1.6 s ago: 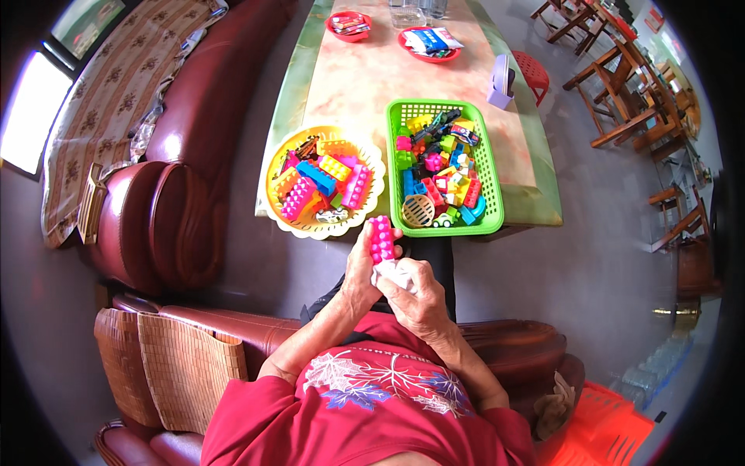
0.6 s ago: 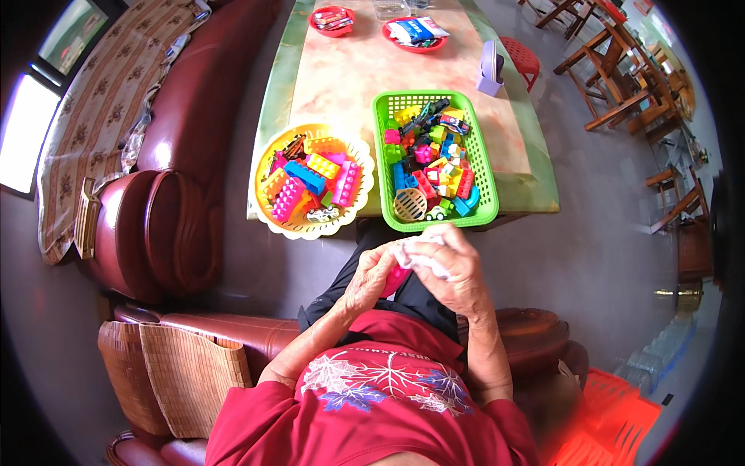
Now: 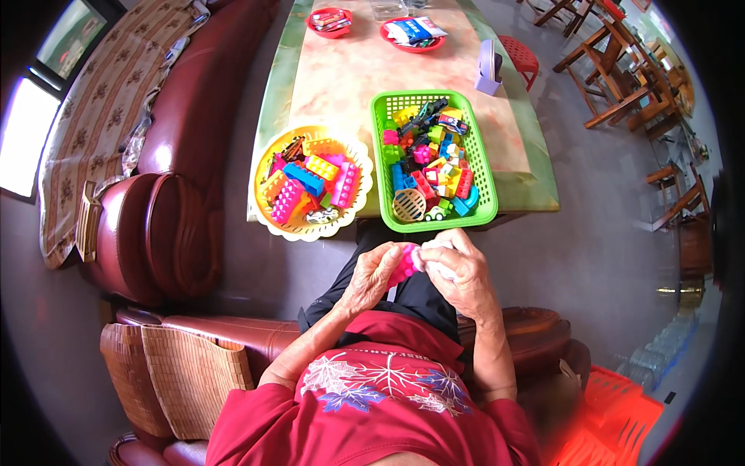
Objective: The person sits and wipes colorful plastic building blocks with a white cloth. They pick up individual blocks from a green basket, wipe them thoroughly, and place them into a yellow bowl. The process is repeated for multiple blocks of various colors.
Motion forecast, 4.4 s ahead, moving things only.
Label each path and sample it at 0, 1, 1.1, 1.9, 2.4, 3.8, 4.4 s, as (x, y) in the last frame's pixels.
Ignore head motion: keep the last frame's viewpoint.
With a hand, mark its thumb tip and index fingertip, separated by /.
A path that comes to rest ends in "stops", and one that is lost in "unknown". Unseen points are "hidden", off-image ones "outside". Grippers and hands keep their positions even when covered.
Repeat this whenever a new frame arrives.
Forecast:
long pink building block: (403, 264) (404, 269) (404, 269) (400, 260) (398, 250) (394, 263) (388, 255)
white cloth: (433, 256) (435, 262) (435, 261) (439, 258) (421, 258) (413, 258) (402, 280)
left hand: (398, 246)/(414, 249) (404, 256)/(408, 253) (404, 255)/(408, 251) (393, 242)/(406, 248) (403, 252)/(394, 245) (382, 236)/(394, 247) (371, 229)/(382, 235)
right hand: (428, 267)/(423, 255) (422, 269)/(421, 254) (421, 267)/(421, 253) (427, 258)/(429, 248) (417, 257)/(422, 246) (407, 255)/(410, 245) (393, 281)/(395, 275)

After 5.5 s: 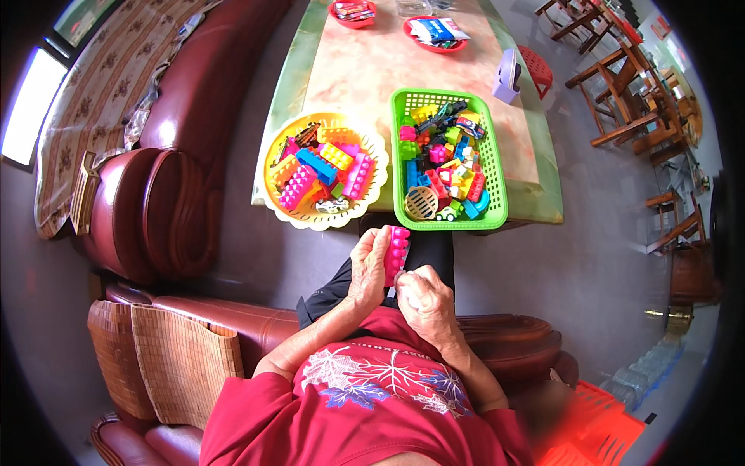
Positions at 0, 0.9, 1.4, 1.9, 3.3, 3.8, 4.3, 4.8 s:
long pink building block: (397, 255) (397, 254) (392, 248) (395, 259) (403, 260) (396, 250) (385, 242) (380, 239)
white cloth: (403, 281) (407, 299) (390, 276) (399, 248) (421, 239) (408, 259) (396, 277) (412, 263)
left hand: (384, 225)/(394, 235) (382, 220)/(394, 235) (374, 222)/(399, 228) (389, 227)/(403, 230) (390, 220)/(415, 231) (375, 217)/(403, 226) (367, 214)/(395, 220) (374, 213)/(382, 213)
right hand: (401, 289)/(400, 280) (403, 294)/(403, 285) (390, 294)/(385, 278) (404, 262)/(403, 242) (425, 252)/(428, 231) (410, 271)/(410, 253) (406, 285)/(402, 270) (417, 274)/(419, 255)

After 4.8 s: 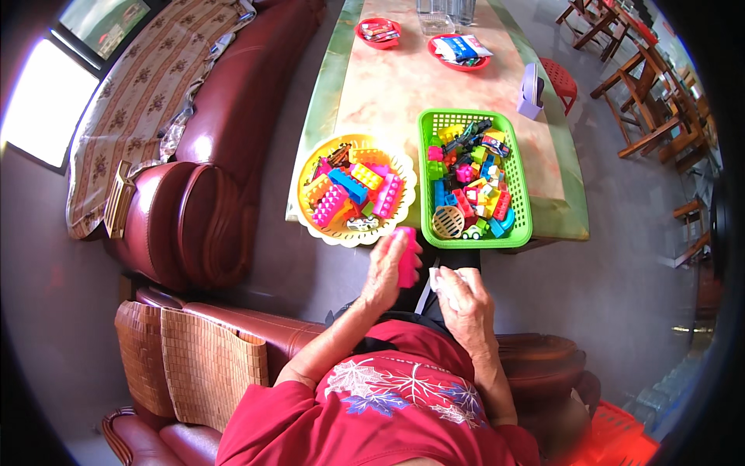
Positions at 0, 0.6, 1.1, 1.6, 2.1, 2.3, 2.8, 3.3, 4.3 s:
long pink building block: (406, 256) (355, 206) (357, 211) (348, 216) stops
white cloth: (436, 280) (433, 289) (438, 289) (450, 283) (461, 277) (464, 275) (461, 276) (463, 281) (483, 238)
yellow building block: (451, 133) (451, 133) (451, 133) (451, 133) (451, 133) (451, 133) (454, 141) (456, 146) (464, 253)
left hand: (401, 231)/(410, 232) (363, 208)/(351, 191) (364, 218)/(355, 197) (415, 192)/(413, 168) (432, 147)/(437, 134) (436, 145)/(438, 133) (437, 152)/(441, 143) (443, 165)/(442, 149) (452, 237)/(462, 231)
right hand: (440, 290)/(443, 272) (437, 299)/(438, 283) (441, 299)/(443, 285) (452, 290)/(456, 276) (459, 284)/(463, 266) (459, 281)/(463, 262) (458, 282)/(461, 262) (460, 286)/(462, 264) (481, 236)/(488, 217)

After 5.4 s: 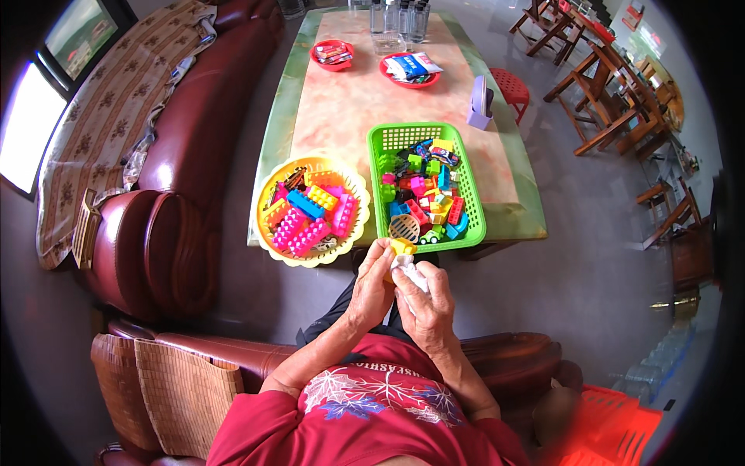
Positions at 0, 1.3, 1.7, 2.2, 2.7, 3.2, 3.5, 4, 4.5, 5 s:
white cloth: (411, 274) (406, 267) (429, 260) (409, 285) (406, 260) (409, 286) (396, 271) (431, 272) (409, 247) (395, 289)
yellow building block: (400, 252) (392, 245) (397, 257) (394, 262) (389, 267) (392, 262) (386, 262) (387, 265) (395, 275) (389, 263)
left hand: (389, 250)/(397, 244) (382, 243)/(393, 236) (383, 244)/(400, 237) (384, 250)/(396, 248) (378, 249)/(396, 249) (383, 249)/(393, 236) (382, 246)/(388, 240) (375, 244)/(395, 245) (388, 254)/(401, 249) (375, 245)/(390, 247)
right hand: (401, 286)/(399, 268) (399, 289)/(393, 264) (419, 275)/(422, 249) (400, 296)/(400, 276) (392, 279)/(392, 255) (406, 298)/(408, 268) (392, 284)/(395, 262) (420, 284)/(422, 264) (402, 265)/(401, 243) (395, 305)/(389, 280)

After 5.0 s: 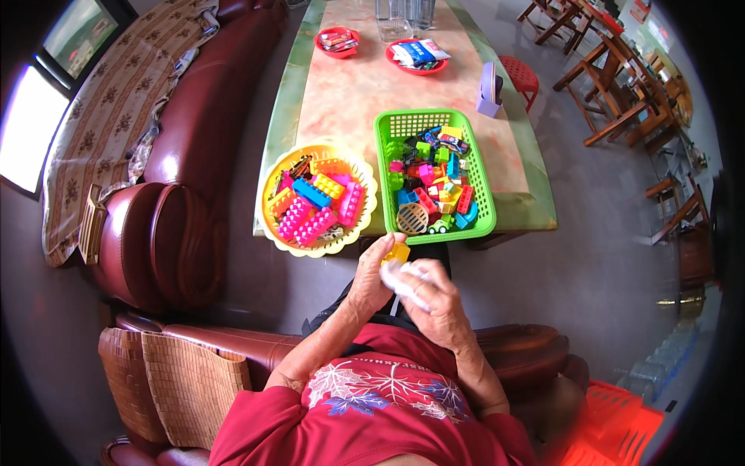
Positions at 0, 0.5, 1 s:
white cloth: (403, 281) (429, 264) (417, 250)
yellow building block: (397, 254) (402, 271) (398, 275)
left hand: (383, 235)/(398, 236) (427, 280)/(413, 254) (396, 242)/(411, 237)
right hand: (403, 296)/(397, 271) (431, 276)/(424, 255) (410, 268)/(407, 243)

